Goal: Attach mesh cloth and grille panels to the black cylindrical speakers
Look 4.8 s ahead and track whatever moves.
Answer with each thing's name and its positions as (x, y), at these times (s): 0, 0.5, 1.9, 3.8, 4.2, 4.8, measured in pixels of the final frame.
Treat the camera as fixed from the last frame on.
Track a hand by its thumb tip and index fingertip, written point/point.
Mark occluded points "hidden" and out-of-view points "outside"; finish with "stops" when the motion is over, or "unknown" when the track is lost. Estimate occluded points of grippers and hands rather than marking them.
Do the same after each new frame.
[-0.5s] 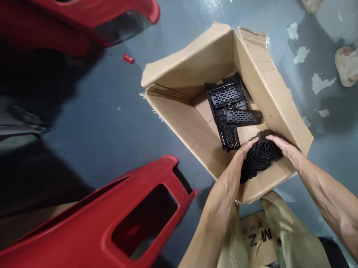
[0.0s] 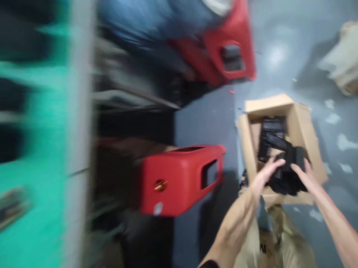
large stack of black grille panels: (289, 171) (250, 160) (13, 146) hidden hidden hidden
small stack of black grille panels: hidden hidden hidden (285, 159) (279, 162) (281, 153)
left hand: (286, 162)/(286, 158) (155, 261)/(187, 180) unknown
right hand: (296, 165)/(303, 160) outside/(210, 181) unknown

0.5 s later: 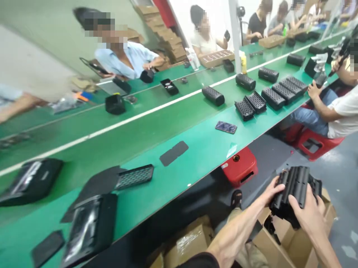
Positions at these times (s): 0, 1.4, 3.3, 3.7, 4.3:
large stack of black grille panels: (296, 195) (235, 113) hidden hidden hidden
small stack of black grille panels: hidden hidden (285, 230) (275, 227) (288, 220)
right hand: (292, 195)/(306, 185) (231, 96)/(231, 98) (288, 233)/(290, 236) unknown

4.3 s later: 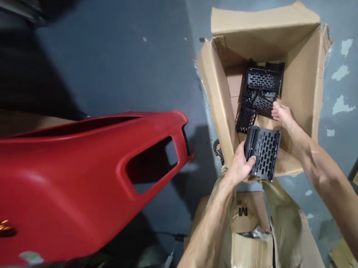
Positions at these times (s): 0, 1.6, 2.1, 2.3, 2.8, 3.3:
open cardboard box: (263, 97) hidden hidden (289, 162) (268, 88) (268, 88)
black perforated grille panel: (264, 80) (264, 80) (264, 80) (264, 80) (271, 46) (264, 60)
black perforated grille panel: (246, 119) (246, 119) (246, 119) (246, 119) (254, 101) (251, 108)

